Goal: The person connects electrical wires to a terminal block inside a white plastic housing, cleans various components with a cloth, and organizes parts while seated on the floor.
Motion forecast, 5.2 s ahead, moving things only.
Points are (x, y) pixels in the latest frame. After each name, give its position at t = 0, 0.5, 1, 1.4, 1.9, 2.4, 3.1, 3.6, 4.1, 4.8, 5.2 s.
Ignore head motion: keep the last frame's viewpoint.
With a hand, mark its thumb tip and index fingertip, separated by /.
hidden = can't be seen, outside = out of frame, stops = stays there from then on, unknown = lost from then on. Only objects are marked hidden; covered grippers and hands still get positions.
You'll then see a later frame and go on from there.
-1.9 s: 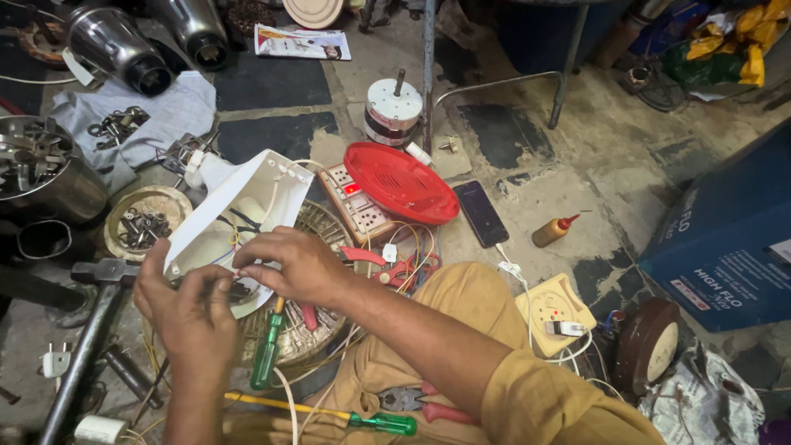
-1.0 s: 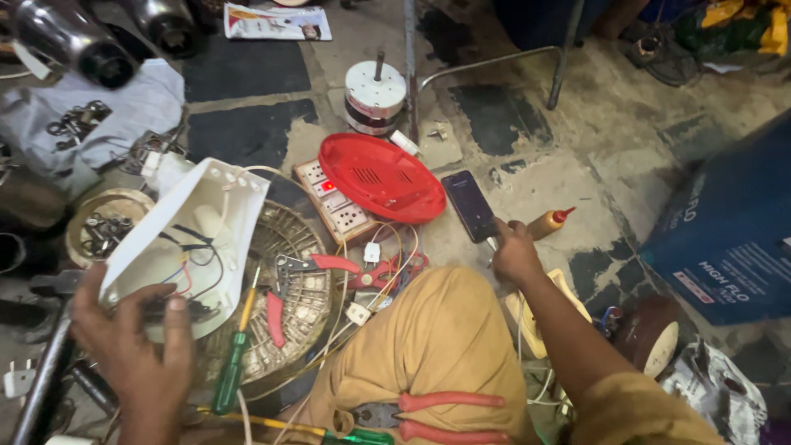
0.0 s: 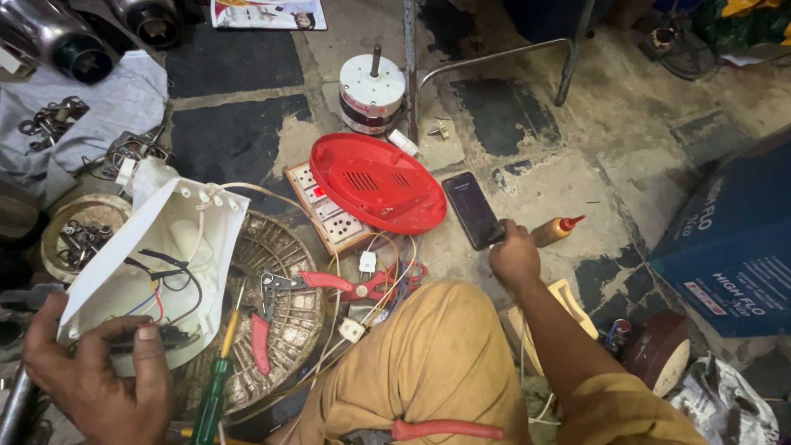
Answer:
black smartphone: (472, 210) (472, 210) (472, 210) (472, 210) (472, 210) (472, 207) (500, 324) (481, 337) (451, 357) stops
white plastic fan housing: (158, 266) (156, 260) (158, 261) (157, 261) (159, 265) (154, 269) (181, 255) (150, 281) (158, 265) (169, 258) (157, 259)
thin blue wire: (141, 304) (141, 304) (141, 304) (141, 304) (141, 304) (141, 304) (141, 304) (141, 304) (144, 310) (135, 312) (103, 321)
left hand: (147, 332)/(138, 327) (148, 327)/(141, 326) (147, 330)/(138, 327) (148, 330)/(140, 326) (149, 332)/(139, 328) (144, 338)/(136, 330) (101, 349)/(99, 332) (101, 376)/(81, 361) (149, 353)/(132, 329) (152, 333)/(122, 309) (117, 337)/(51, 311)
right hand: (501, 246)/(503, 221) (504, 247)/(504, 217) (502, 250)/(502, 213) (501, 247)/(491, 218) (492, 246)/(506, 212) (466, 243)/(501, 209) (486, 361)/(512, 308) (415, 361)/(413, 325) (207, 302)/(199, 286) (205, 307)/(197, 298) (192, 314)/(178, 307)

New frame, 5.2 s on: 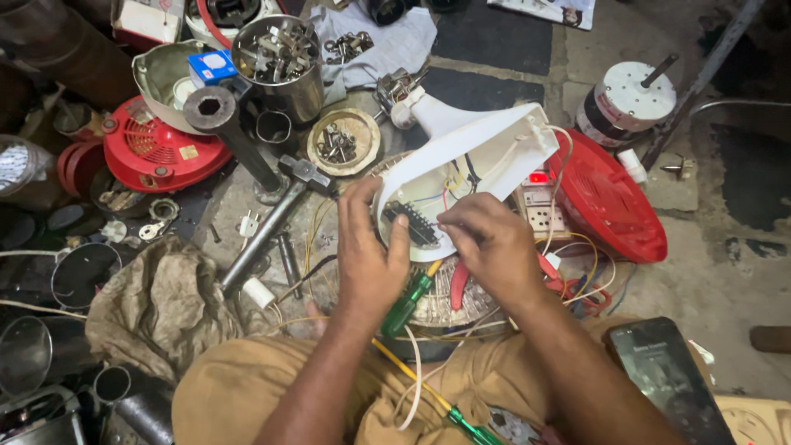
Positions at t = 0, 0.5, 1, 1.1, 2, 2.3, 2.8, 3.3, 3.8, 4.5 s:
left hand: (401, 219)/(377, 178) (431, 246)/(433, 227) (419, 243)/(423, 209) (398, 229)/(385, 194) (390, 227)/(377, 193) (391, 227)/(377, 194) (415, 243)/(410, 222) (438, 265)/(445, 225) (393, 228)/(374, 195) (394, 226)/(381, 196)

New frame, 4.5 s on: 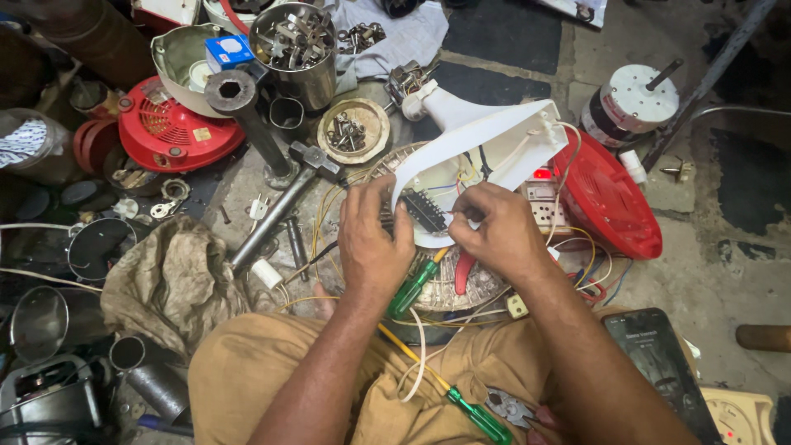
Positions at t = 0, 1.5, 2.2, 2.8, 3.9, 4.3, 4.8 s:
black smartphone: (656, 373) (633, 365) (633, 420) (623, 390) stops
white plastic fan housing: (475, 163) (452, 169) (467, 176) (459, 174) stops
thin blue wire: (442, 192) (438, 195) (438, 195) (430, 203) (433, 197) stops
left hand: (399, 209)/(388, 178) (384, 202)/(376, 184) (406, 210)/(387, 181) (426, 221)/(438, 204) (404, 208)/(387, 178) stops
right hand: (457, 216)/(459, 210) (667, 411)/(671, 372) (616, 336)/(628, 302) (452, 223)/(446, 210) (454, 222)/(454, 216) stops

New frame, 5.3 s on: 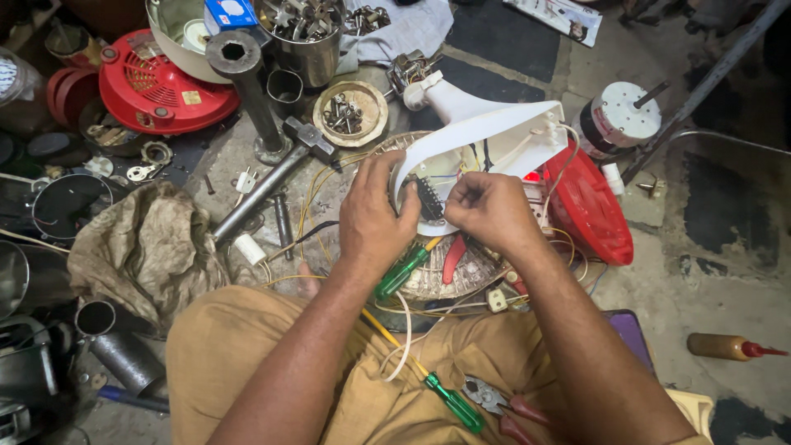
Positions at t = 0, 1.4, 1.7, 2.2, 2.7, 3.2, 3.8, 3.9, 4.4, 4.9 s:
left hand: (413, 186)/(400, 153) (456, 211)/(466, 191) (459, 215)/(468, 201) (457, 215)/(467, 196) (468, 213)/(470, 200) (444, 194)/(443, 202) (439, 218)/(442, 195) (429, 212)/(431, 194) (394, 175)/(387, 153) (402, 177)/(398, 168)
right hand: (450, 207)/(454, 206) (475, 212)/(484, 206) (477, 213)/(474, 214) (477, 213)/(478, 206) (503, 205)/(485, 215) (461, 204)/(457, 198) (457, 202)/(458, 194) (453, 204)/(458, 196) (453, 210)/(453, 203) (452, 209)/(451, 202)

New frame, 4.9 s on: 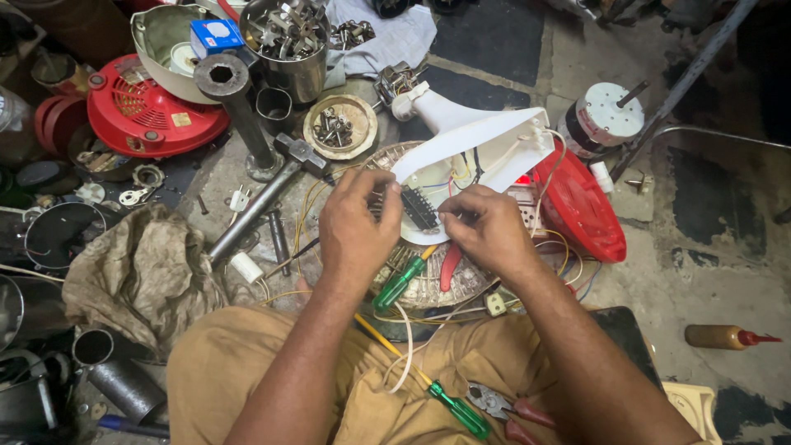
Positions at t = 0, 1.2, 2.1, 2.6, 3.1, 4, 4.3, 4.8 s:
right hand: (445, 217)/(444, 210) (443, 216)/(442, 210) (440, 213)/(438, 201) (439, 216)/(433, 202) (436, 218)/(437, 206) (457, 214)/(445, 193) (436, 211)/(434, 204) (434, 214)/(436, 206)

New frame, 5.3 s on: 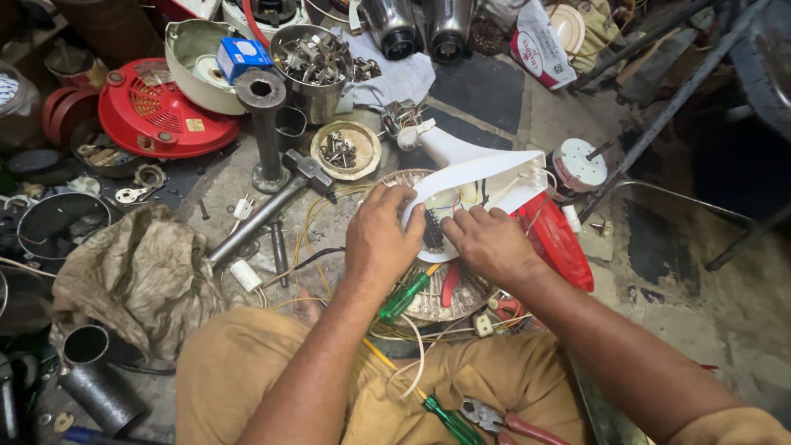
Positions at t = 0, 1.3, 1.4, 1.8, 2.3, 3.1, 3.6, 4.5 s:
left hand: (420, 208)/(412, 198) (423, 208)/(415, 198) (423, 208)/(415, 198) (426, 211)/(415, 196) (427, 209)/(409, 180) (379, 239)/(371, 236) (405, 258)/(397, 248) (496, 418)/(453, 421)
right hand: (462, 242)/(452, 226) (451, 232)/(453, 227) (451, 232)/(452, 225) (450, 233)/(453, 225) (485, 346)/(485, 325) (434, 391)/(430, 378) (447, 393)/(443, 375) (435, 350)/(437, 330)

